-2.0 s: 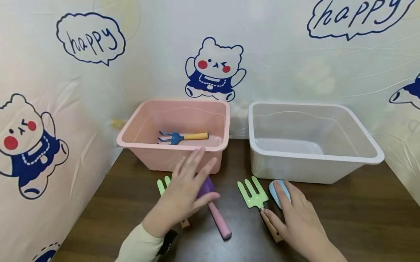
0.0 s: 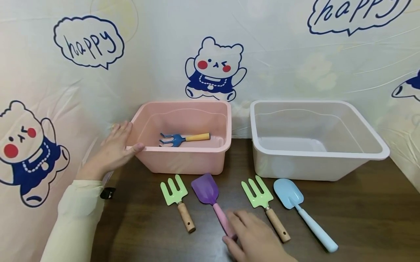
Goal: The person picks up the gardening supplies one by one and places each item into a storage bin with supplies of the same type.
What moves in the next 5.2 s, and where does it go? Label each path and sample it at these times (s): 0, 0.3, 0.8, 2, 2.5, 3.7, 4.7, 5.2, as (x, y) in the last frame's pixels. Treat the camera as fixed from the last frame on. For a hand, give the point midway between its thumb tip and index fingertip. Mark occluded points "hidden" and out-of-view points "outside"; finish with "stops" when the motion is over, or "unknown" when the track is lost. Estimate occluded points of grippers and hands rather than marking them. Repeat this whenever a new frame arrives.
green garden fork with wooden handle: (179, 202) (179, 202) (179, 202) (175, 212) (172, 206) (171, 203) (174, 200) (178, 191)
right hand: (217, 225) (196, 228) (182, 230) (189, 231) (182, 220) (183, 205) (190, 198) (197, 189)

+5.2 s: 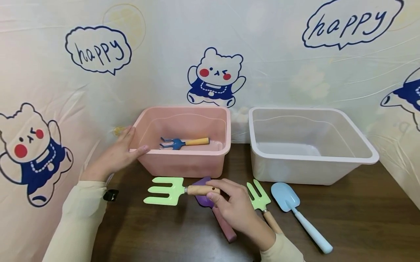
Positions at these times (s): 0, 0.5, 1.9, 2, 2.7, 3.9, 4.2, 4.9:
green garden fork with wooden handle: (183, 190) (191, 177) (197, 146) (197, 144) (196, 136) (192, 124) (191, 123) (189, 117)
right hand: (199, 190) (208, 178) (214, 147) (213, 145) (213, 136) (209, 123) (207, 121) (206, 115)

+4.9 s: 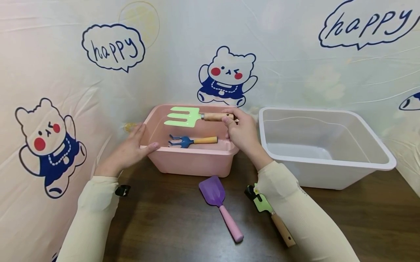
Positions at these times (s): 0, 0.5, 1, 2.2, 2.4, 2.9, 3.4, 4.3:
green garden fork with wooden handle: (200, 116) (197, 112) (193, 110) (187, 113) (185, 115) (183, 118) hidden hidden
right hand: (216, 114) (212, 108) (208, 106) (200, 109) (198, 110) (195, 115) (194, 120) (231, 140)

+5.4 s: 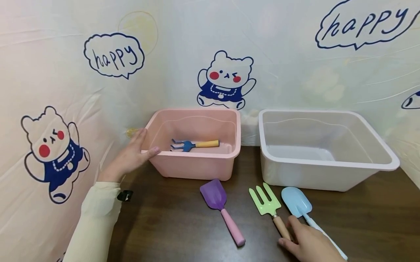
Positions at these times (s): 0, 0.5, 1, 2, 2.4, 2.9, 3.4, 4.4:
green garden fork with wooden handle: (274, 213) (274, 214) (269, 216) (273, 201) (279, 190) (282, 177) (281, 167) (273, 156)
right hand: (276, 237) (282, 244) (282, 233) (292, 212) (300, 201) (305, 187) (306, 175) (300, 163)

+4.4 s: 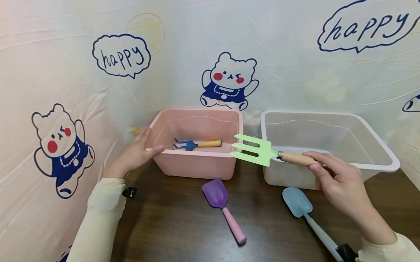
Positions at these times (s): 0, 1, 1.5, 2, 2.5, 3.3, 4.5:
green garden fork with wooden handle: (276, 154) (267, 147) (261, 143) (252, 138) (243, 129) (227, 125) (213, 118)
right hand: (302, 163) (289, 155) (283, 148) (273, 142) (262, 134) (246, 129) (232, 120)

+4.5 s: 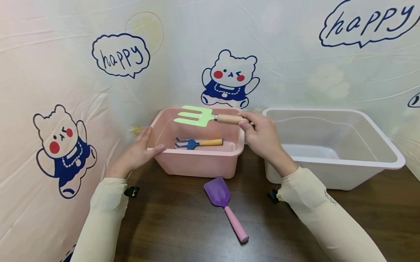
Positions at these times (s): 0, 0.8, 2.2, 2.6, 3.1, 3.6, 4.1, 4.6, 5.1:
green garden fork with wooden handle: (213, 117) (207, 114) (196, 108) (194, 106) (191, 105) (188, 107) (186, 109) (186, 110) (186, 114)
right hand: (232, 118) (224, 114) (211, 104) (209, 103) (206, 101) (203, 102) (200, 104) (199, 105) (198, 109)

